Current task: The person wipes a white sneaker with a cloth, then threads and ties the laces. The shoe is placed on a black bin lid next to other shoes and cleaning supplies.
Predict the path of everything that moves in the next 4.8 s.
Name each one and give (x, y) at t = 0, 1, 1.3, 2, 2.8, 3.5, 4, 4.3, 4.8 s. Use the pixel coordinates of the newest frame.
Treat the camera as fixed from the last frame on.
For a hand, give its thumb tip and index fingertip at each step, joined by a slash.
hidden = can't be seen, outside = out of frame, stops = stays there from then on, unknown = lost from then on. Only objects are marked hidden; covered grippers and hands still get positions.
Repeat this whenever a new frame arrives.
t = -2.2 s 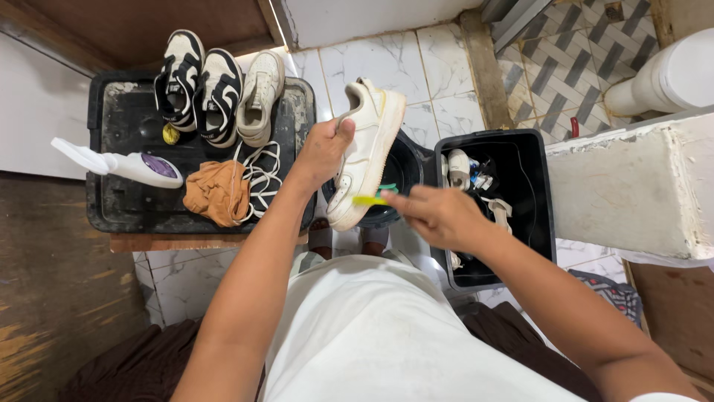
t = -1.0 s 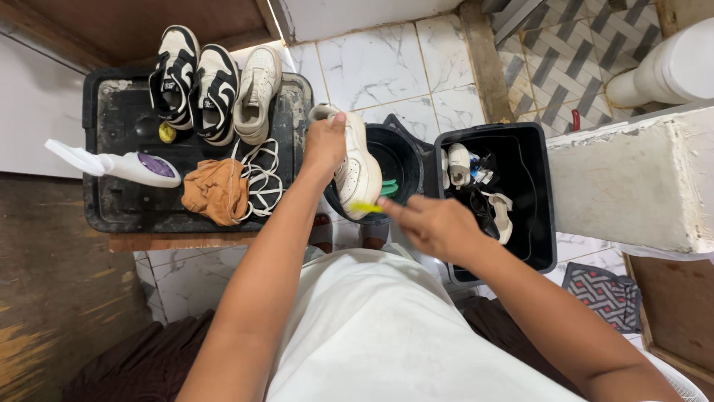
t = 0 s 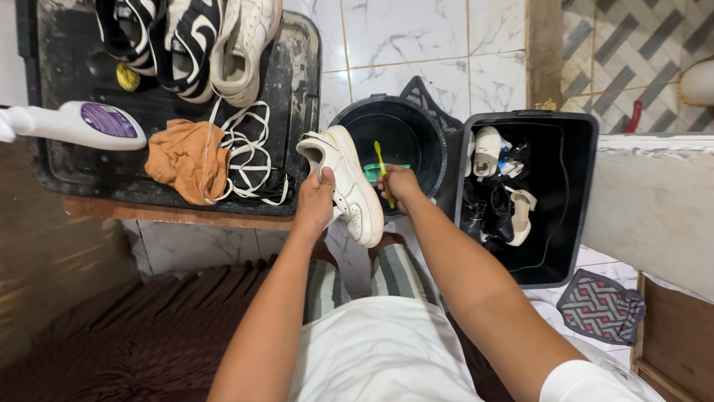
white sneaker with yellow heel patch: (346, 184) (135, 240) (137, 229) (188, 173) (216, 150) (84, 148) (96, 151) (108, 153) (93, 163)
yellow toothbrush: (384, 173) (319, 181) stops
orange cloth: (187, 160) (147, 179) (119, 183) (168, 209) (232, 186) (98, 138) (69, 153) (130, 200) (93, 186)
left hand: (329, 167)/(338, 169) (78, 240)/(129, 219) (98, 227)/(139, 225) (156, 167)/(175, 156) (185, 128)/(209, 145) (35, 130)/(136, 128) (35, 118)/(127, 120) (22, 124)/(120, 127) outside/(107, 141)
right hand: (385, 177)/(385, 166) (188, 179)/(208, 192) (167, 165)/(178, 169) (243, 176)/(239, 163) (291, 165)/(275, 155) (133, 198)/(129, 180) (160, 215)/(142, 199) (195, 209)/(209, 170) (127, 234)/(127, 210)

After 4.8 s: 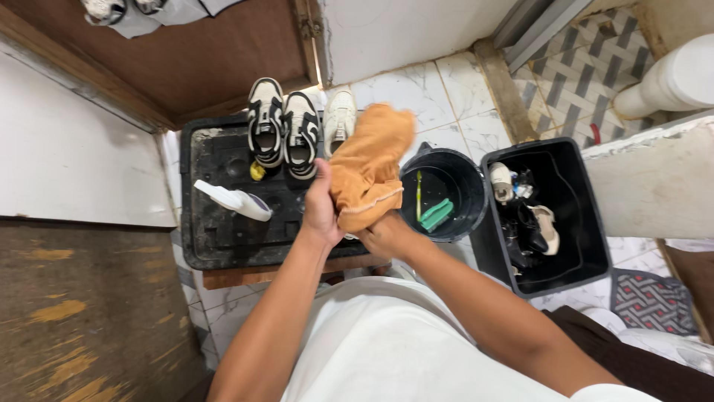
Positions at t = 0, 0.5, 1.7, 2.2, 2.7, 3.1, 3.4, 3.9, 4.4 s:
white sneaker with yellow heel patch: (346, 168) (342, 173) (367, 138) (363, 156) (331, 141) (336, 136) (338, 144) (368, 142) (375, 141)
orange cloth: (370, 168) (383, 163) (394, 203) (412, 167) (370, 170) (375, 172) (386, 166) (403, 164) (410, 171)
left hand: (314, 154)/(361, 149) (319, 155)/(353, 151) (314, 147)/(351, 143) (298, 139)/(338, 130) (288, 151)/(327, 127) (313, 153)/(345, 124) (312, 155)/(346, 127) (350, 172)/(375, 140) (363, 178)/(371, 135)
right hand: (348, 225)/(341, 211) (363, 206)/(361, 188) (411, 216)/(403, 192) (387, 213)/(381, 176) (356, 228)/(345, 197) (357, 218)/(351, 193) (369, 220)/(367, 190) (385, 163)/(383, 162) (389, 165)/(385, 160)

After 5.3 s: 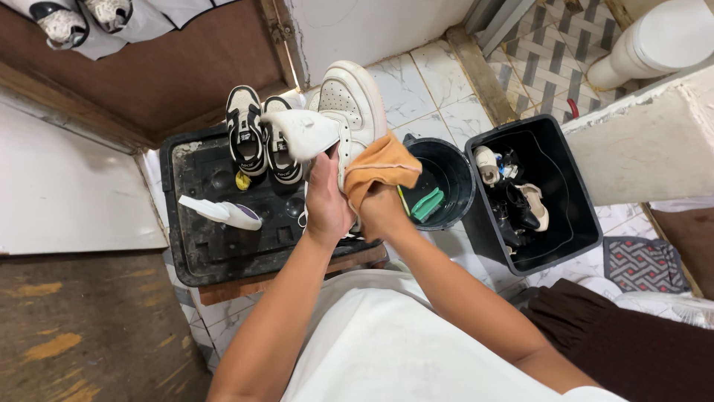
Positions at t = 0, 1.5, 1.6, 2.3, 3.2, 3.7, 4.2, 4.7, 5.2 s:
white sneaker with yellow heel patch: (346, 134) (382, 211) (387, 216) (367, 201) (352, 190) (373, 171) (383, 193) (358, 190) (356, 179)
orange cloth: (379, 170) (417, 139) (423, 139) (415, 183) (413, 182) (445, 160) (437, 164) (415, 178) (424, 178)
left hand: (309, 153)/(352, 126) (375, 181)/(383, 159) (388, 186)/(382, 170) (388, 210)/(387, 205) (389, 207)/(393, 198) (366, 174)/(368, 181) (387, 183)/(390, 196) (379, 213)/(397, 198) (328, 165)/(352, 165)
right hand: (353, 186)/(353, 174) (406, 184)/(405, 161) (403, 170)/(406, 156) (403, 216)/(401, 185) (402, 206)/(408, 171) (473, 159)/(447, 144) (429, 153)/(426, 143) (405, 192)/(409, 166) (411, 200)/(415, 178)

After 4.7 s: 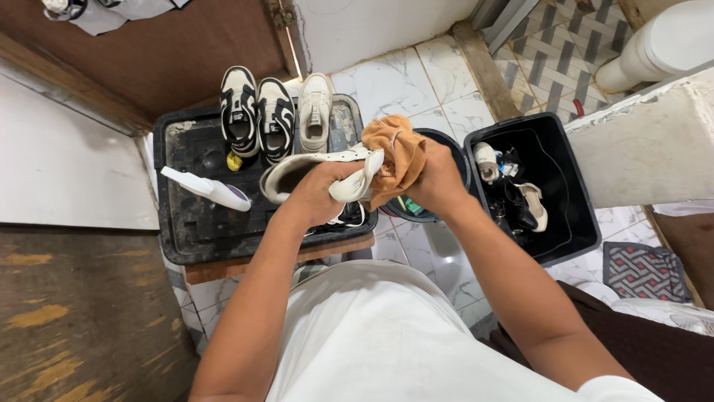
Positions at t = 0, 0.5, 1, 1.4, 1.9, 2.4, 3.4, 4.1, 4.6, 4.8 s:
white sneaker with yellow heel patch: (335, 165) (334, 155) (302, 132) (304, 119) (285, 139) (287, 191) (258, 174) (250, 206) (235, 216) (247, 197)
orange cloth: (394, 156) (403, 157) (359, 156) (351, 165) (335, 183) (376, 169) (340, 205) (289, 196) (283, 205) (301, 198)
left hand: (356, 190)/(375, 176) (305, 137)/(332, 141) (285, 138)/(323, 125) (294, 146)/(342, 134) (274, 168)/(320, 146) (262, 176)/(278, 169) (269, 185)/(274, 178) (288, 218)/(295, 200) (299, 234)/(298, 221) (285, 233)/(292, 218)
right hand: (383, 171)/(388, 143) (390, 179)/(395, 156) (359, 204)/(339, 167) (331, 208)/(320, 168) (314, 227)/(302, 181) (408, 157)/(383, 143) (334, 185)/(328, 184) (284, 179)/(282, 171) (269, 183)/(273, 184) (294, 170)/(295, 173)

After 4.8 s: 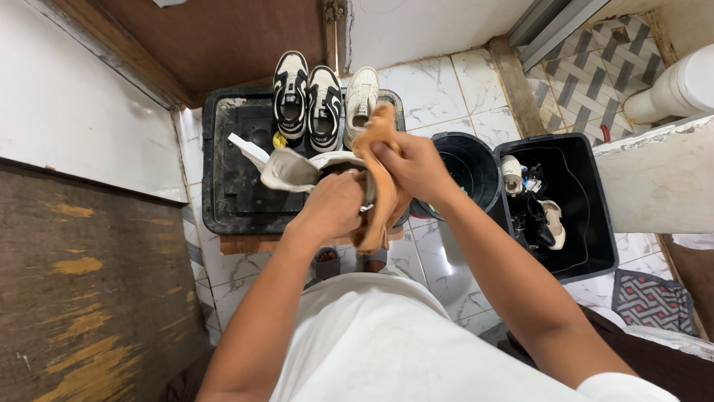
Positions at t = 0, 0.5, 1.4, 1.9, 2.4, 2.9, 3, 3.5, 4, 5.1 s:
white sneaker with yellow heel patch: (324, 170) (304, 173) (360, 184) (369, 198) (350, 191) (346, 169) (347, 170) (352, 168) (375, 167) (372, 128)
orange cloth: (379, 176) (361, 171) (437, 153) (386, 141) (379, 170) (389, 180) (392, 182) (400, 177) (468, 146) (398, 168)
left hand: (355, 209)/(362, 196) (349, 199)/(360, 190) (353, 197)/(368, 171) (369, 191)/(379, 181) (362, 198)/(377, 186) (376, 197)/(381, 184) (371, 200)/(382, 191) (379, 208)/(378, 196) (371, 192)/(383, 164) (361, 127)/(358, 132)
right hand: (380, 148)/(376, 151) (378, 191)/(378, 158) (495, 156)/(447, 144) (399, 141)/(399, 133) (386, 174)/(389, 155) (396, 149)/(399, 157) (397, 164)/(393, 159) (407, 135)/(403, 143) (466, 167)/(440, 150) (391, 186)/(411, 151)

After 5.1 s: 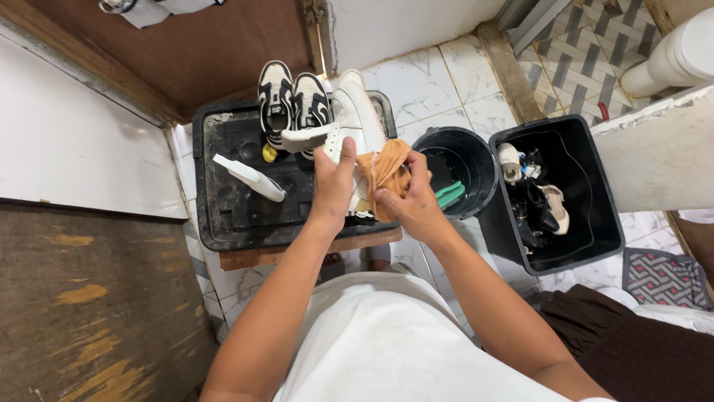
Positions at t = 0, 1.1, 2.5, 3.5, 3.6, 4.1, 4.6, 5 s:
white sneaker with yellow heel patch: (355, 136) (350, 133) (364, 151) (341, 141) (339, 151) (360, 137) (360, 145) (369, 178)
orange cloth: (385, 173) (427, 172) (453, 173) (383, 205) (383, 188) (378, 222) (382, 195) (403, 174)
left hand: (343, 136)/(343, 141) (312, 125)/(332, 116) (355, 160)/(353, 119) (373, 175)/(354, 135) (366, 168)/(346, 129) (375, 192)/(370, 173) (358, 179)/(361, 151) (371, 199)/(381, 168)
right hand: (379, 192)/(396, 155) (462, 177)/(469, 121) (471, 183)/(477, 143) (400, 167)/(383, 171) (394, 180)/(379, 172) (396, 166)/(372, 173) (368, 215)/(373, 184) (410, 125)/(406, 113)

